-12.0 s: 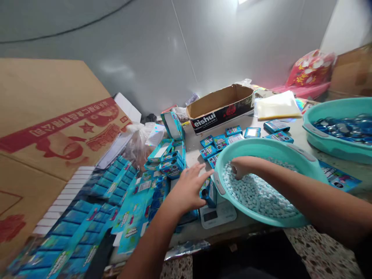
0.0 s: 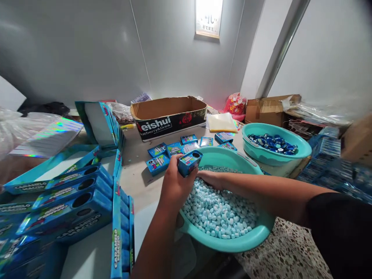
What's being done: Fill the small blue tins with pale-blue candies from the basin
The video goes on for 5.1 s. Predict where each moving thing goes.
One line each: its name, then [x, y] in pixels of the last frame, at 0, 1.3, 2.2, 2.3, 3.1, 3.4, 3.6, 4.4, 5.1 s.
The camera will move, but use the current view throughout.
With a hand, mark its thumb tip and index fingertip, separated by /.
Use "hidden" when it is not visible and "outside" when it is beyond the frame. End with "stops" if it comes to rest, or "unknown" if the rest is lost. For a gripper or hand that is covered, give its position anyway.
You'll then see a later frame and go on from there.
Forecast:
small blue candy tin: [189, 163] [187, 161] [201, 173] stops
handful of pale-blue candies: hidden [210, 158] [214, 151] [214, 151] [210, 154] [209, 155] [209, 156] [206, 159] [201, 164]
left hand: [196, 169]/[186, 157] [196, 165]/[184, 154] [203, 181]/[200, 168] [203, 181]/[200, 167] [202, 182]/[199, 169] stops

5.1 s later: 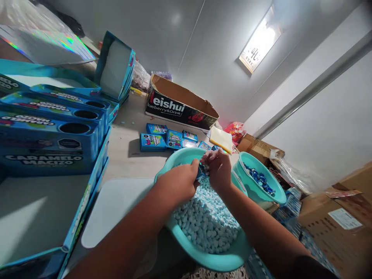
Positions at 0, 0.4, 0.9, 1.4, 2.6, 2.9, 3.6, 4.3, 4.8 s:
small blue candy tin: [201, 171] [200, 168] [195, 163] [193, 160] [191, 156] [189, 157] [190, 158] stops
handful of pale-blue candies: hidden hidden hidden hidden hidden hidden hidden [199, 175] [213, 167]
left hand: [197, 181]/[196, 168] [196, 175]/[195, 164] [195, 169]/[193, 155] [194, 166]/[190, 152] [194, 161]/[187, 147] [194, 162]/[186, 146] [194, 164]/[187, 149] stops
right hand: [219, 149]/[213, 160] [221, 145]/[209, 161] [220, 147]/[197, 155] [207, 150]/[204, 152] [189, 171]/[196, 171] unknown

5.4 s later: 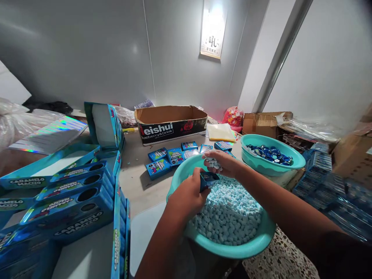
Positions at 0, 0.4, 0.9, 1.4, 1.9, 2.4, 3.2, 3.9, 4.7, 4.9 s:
handful of pale-blue candies: [212, 164] [211, 162] [210, 164] [209, 165] [209, 168] [208, 168] [206, 171] [207, 170] hidden hidden
right hand: [204, 154]/[204, 158] [207, 147]/[205, 151] [207, 149]/[204, 153] [205, 152]/[205, 156] [205, 153]/[206, 161] [205, 154]/[204, 163] [199, 155]/[201, 168] [202, 156]/[204, 171] [199, 161]/[207, 175] [201, 159]/[208, 173]

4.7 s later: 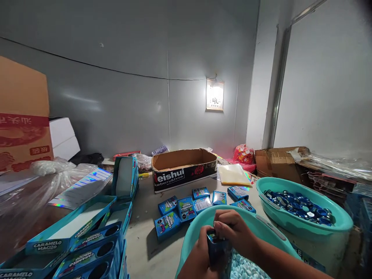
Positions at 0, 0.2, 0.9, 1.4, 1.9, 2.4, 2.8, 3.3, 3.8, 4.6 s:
small blue candy tin: [219, 249] [219, 249] [220, 243] [222, 243] [222, 245] [224, 247] [223, 245] [218, 242] [215, 235] [205, 229]
left hand: [224, 260]/[216, 232] [221, 261]/[216, 233] [226, 254]/[218, 233] [227, 256]/[221, 234] [228, 257]/[222, 238] [230, 259]/[224, 240] [228, 259]/[222, 236] [224, 253]/[219, 232] [219, 244]/[212, 223] [212, 232]/[202, 217]
right hand: [213, 223]/[224, 242] [215, 219]/[225, 239] [220, 212]/[219, 229] [224, 205]/[221, 222] [224, 206]/[225, 227] [221, 211]/[222, 233] [221, 208]/[222, 229] [223, 204]/[220, 223] [224, 203]/[219, 220] [220, 204]/[210, 210]

